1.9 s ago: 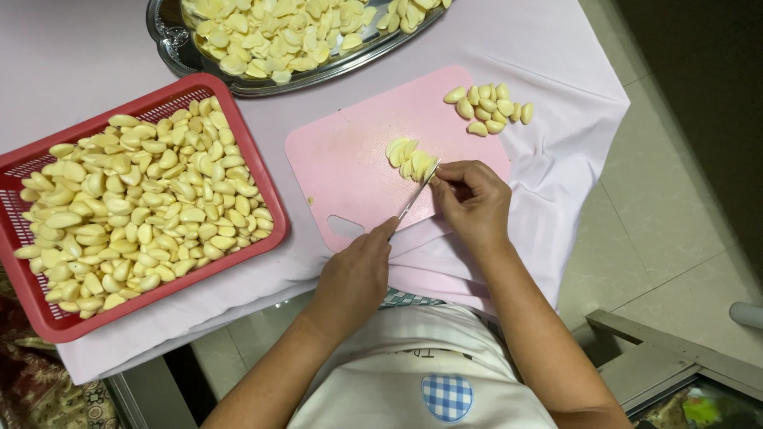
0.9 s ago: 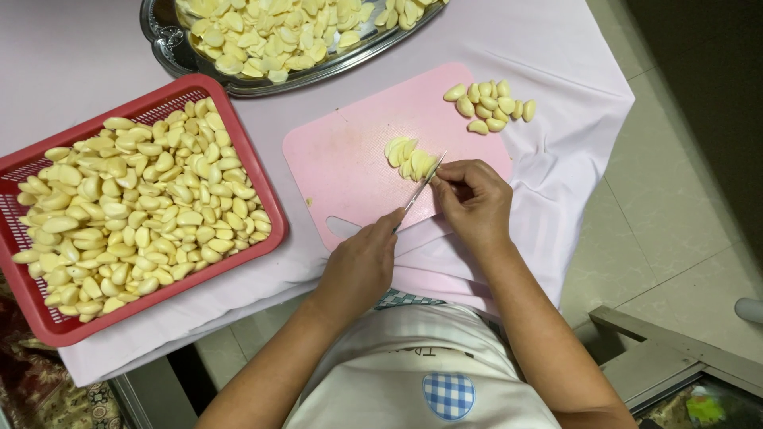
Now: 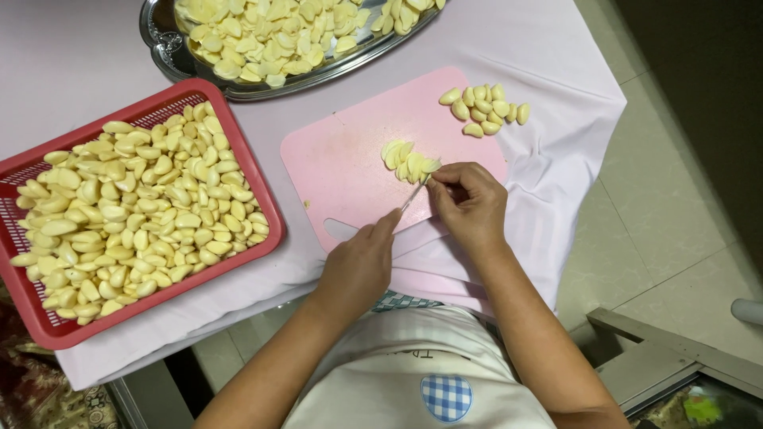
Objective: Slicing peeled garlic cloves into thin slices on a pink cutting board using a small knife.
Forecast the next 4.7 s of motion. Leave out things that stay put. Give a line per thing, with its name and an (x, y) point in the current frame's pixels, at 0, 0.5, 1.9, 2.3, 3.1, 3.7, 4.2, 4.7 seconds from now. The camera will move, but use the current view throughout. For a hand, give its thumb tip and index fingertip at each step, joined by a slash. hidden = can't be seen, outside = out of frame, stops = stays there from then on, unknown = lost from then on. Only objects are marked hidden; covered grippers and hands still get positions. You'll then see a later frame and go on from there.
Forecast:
small knife: (411, 197) (391, 201) (404, 209) (407, 209) (413, 197) stops
small garlic clove piece: (428, 178) (427, 179) outside hidden hidden hidden hidden hidden
peeled garlic clove: (449, 97) (449, 97) (449, 97) (453, 98) (441, 174) (432, 178) stops
left hand: (386, 241)/(395, 213) (370, 241)/(377, 214) (384, 247)/(388, 207) (384, 252)/(390, 216) (394, 237)/(399, 206) (393, 244)/(399, 215) (391, 246)/(398, 214) (388, 253)/(397, 220)
right hand: (432, 180)/(435, 175) (432, 180)/(435, 176) outside (451, 111)/(442, 99) (443, 184)/(443, 161) (435, 185)/(442, 172) (432, 186)/(437, 178) (430, 187)/(435, 181)

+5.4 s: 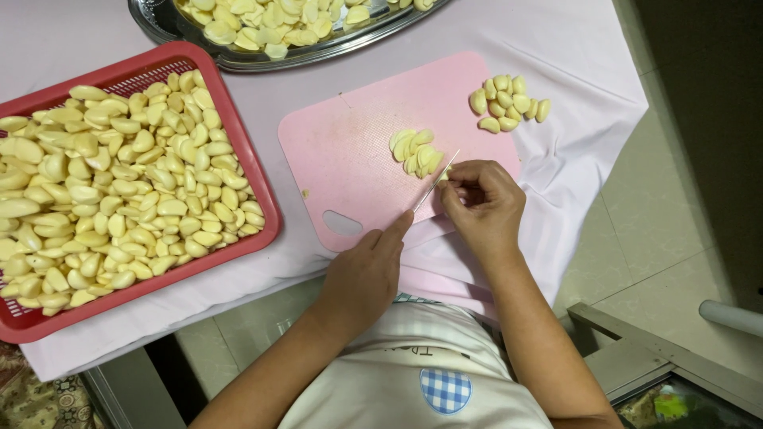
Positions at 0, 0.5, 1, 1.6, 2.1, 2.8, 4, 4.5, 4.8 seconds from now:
small knife: (428, 189) (431, 186) (429, 189) (435, 180) (430, 190) (428, 192) (436, 180) (421, 198) (420, 204)
left hand: (397, 247)/(407, 214) (398, 247)/(409, 213) (394, 252)/(405, 215) (404, 237)/(414, 203) (396, 249)/(406, 214) (392, 252)/(404, 219) (404, 234)/(415, 202) (387, 250)/(399, 216) (386, 258)/(399, 224)

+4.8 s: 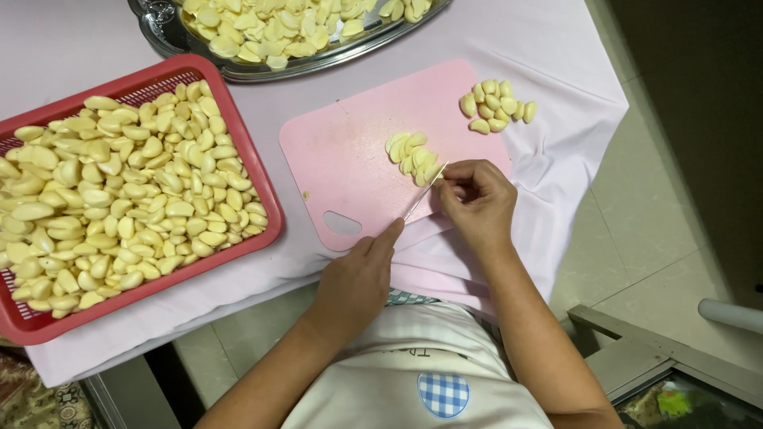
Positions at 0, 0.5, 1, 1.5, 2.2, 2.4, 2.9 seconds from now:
small knife: (416, 201) (421, 195) (427, 186) (432, 180) (421, 198) stops
left hand: (385, 254)/(397, 222) (388, 248)/(399, 219) (398, 243)/(407, 211) (403, 235)/(414, 201) (386, 252)/(397, 220) stops

